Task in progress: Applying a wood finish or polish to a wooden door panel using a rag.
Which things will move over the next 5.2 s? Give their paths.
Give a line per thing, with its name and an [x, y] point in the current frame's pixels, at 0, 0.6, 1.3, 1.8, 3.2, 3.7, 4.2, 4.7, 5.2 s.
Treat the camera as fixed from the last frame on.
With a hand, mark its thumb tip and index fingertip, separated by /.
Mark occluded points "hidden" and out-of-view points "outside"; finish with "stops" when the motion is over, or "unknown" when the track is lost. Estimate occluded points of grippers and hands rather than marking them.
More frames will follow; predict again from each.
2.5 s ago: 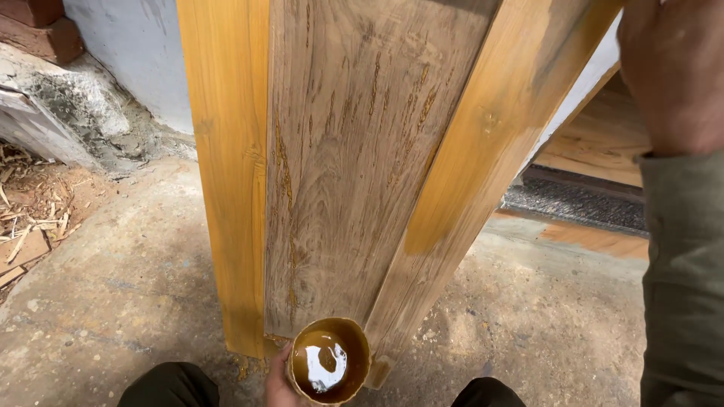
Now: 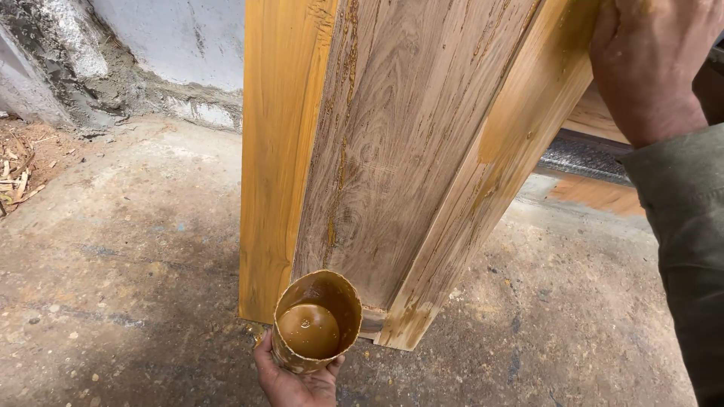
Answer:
stained polish cup: [317, 322] [311, 333] [302, 313] [298, 328] [323, 346] [311, 339] stops
polish-soaked yellow rag: hidden [599, 3] [481, 154] outside [448, 244] [452, 248] [447, 259] [457, 241] [439, 260]
left hand: [265, 334]/[294, 317] [262, 342]/[296, 318] [262, 312]/[294, 295] [254, 332]/[286, 312] [276, 345]/[299, 330] [267, 348]/[297, 332] stops
right hand: outside [629, 20]/[626, 18] [472, 173]/[457, 157] outside [425, 248]/[425, 240] [431, 250]/[432, 245] [429, 256]/[429, 249] [429, 239]/[430, 233] [510, 115]/[507, 102]

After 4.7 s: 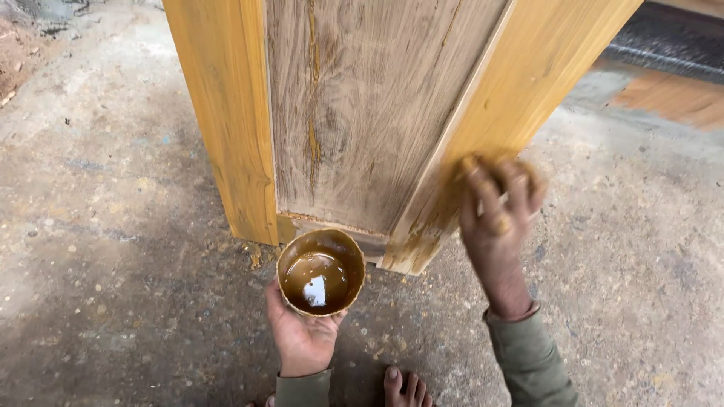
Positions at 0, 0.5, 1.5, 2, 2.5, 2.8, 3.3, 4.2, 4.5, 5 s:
stained polish cup: [320, 274] [321, 273] [325, 279] [327, 276] [343, 289] [351, 298] [353, 302] [354, 309] [339, 321] [387, 360]
polish-soaked yellow rag: [498, 172] [470, 194] [428, 227] [471, 167] [418, 288] [373, 303] [374, 309] [367, 311] [349, 319] [367, 326]
left hand: [274, 276]/[305, 263] [276, 278]/[306, 264] [279, 277]/[312, 264] [282, 276]/[313, 259] [293, 276]/[315, 263] [314, 272]/[328, 266] [318, 272]/[334, 270] [319, 275]/[332, 291] [304, 278]/[301, 288] [291, 284]/[297, 284]
right hand: [461, 168]/[464, 161] outside [424, 228]/[404, 217] [464, 175]/[442, 166] [412, 297]/[417, 276] [367, 322]/[366, 317] [372, 323]/[365, 305] [366, 326]/[366, 287] [349, 331]/[343, 295] [370, 325]/[362, 307]

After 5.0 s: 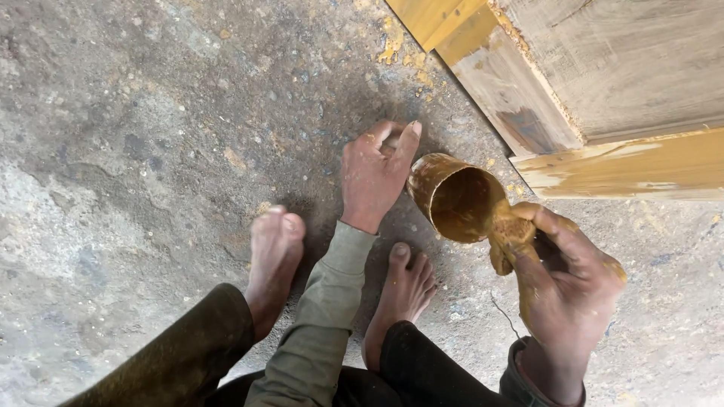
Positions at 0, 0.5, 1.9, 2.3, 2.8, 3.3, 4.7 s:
stained polish cup: [457, 198] [457, 198] [457, 198] [457, 198] [457, 198] [457, 198] [439, 275]
polish-soaked yellow rag: [508, 235] [578, 310] hidden [558, 251] [607, 272] [543, 239] [610, 276]
left hand: [417, 128]/[409, 133] [504, 244]/[523, 220] [470, 230]/[479, 196] [480, 219]/[491, 201] [470, 236]/[473, 208] [476, 243]/[477, 212] [412, 302]/[453, 224]
right hand: [508, 236]/[521, 212] [533, 330]/[546, 286] unknown

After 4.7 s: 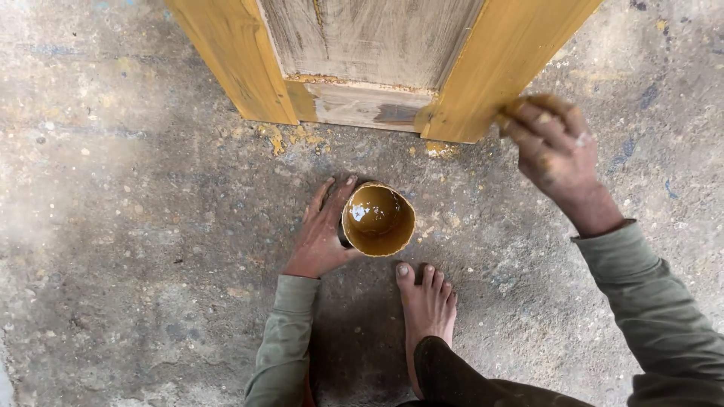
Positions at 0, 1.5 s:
polish-soaked yellow rag: [523, 113] [423, 151]
left hand: [375, 251]/[353, 178] [383, 235]/[325, 173]
right hand: [511, 126]/[493, 119] [414, 160]/[417, 144]

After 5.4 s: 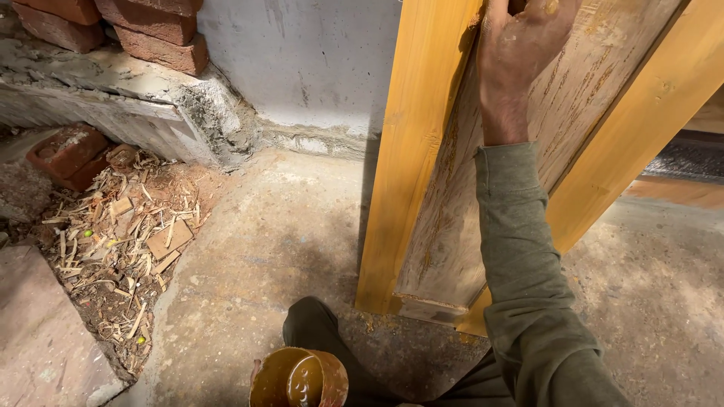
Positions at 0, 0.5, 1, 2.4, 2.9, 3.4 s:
stained polish cup: hidden hidden outside hidden [298, 402] [306, 394]
polish-soaked yellow rag: [511, 6] [517, 45] [486, 115] [468, 115] [452, 146] [409, 280]
right hand: outside [512, 43]/[530, 23] [465, 123]/[464, 112] [453, 136]/[442, 129] [443, 161]/[433, 150] [406, 291]/[396, 279]

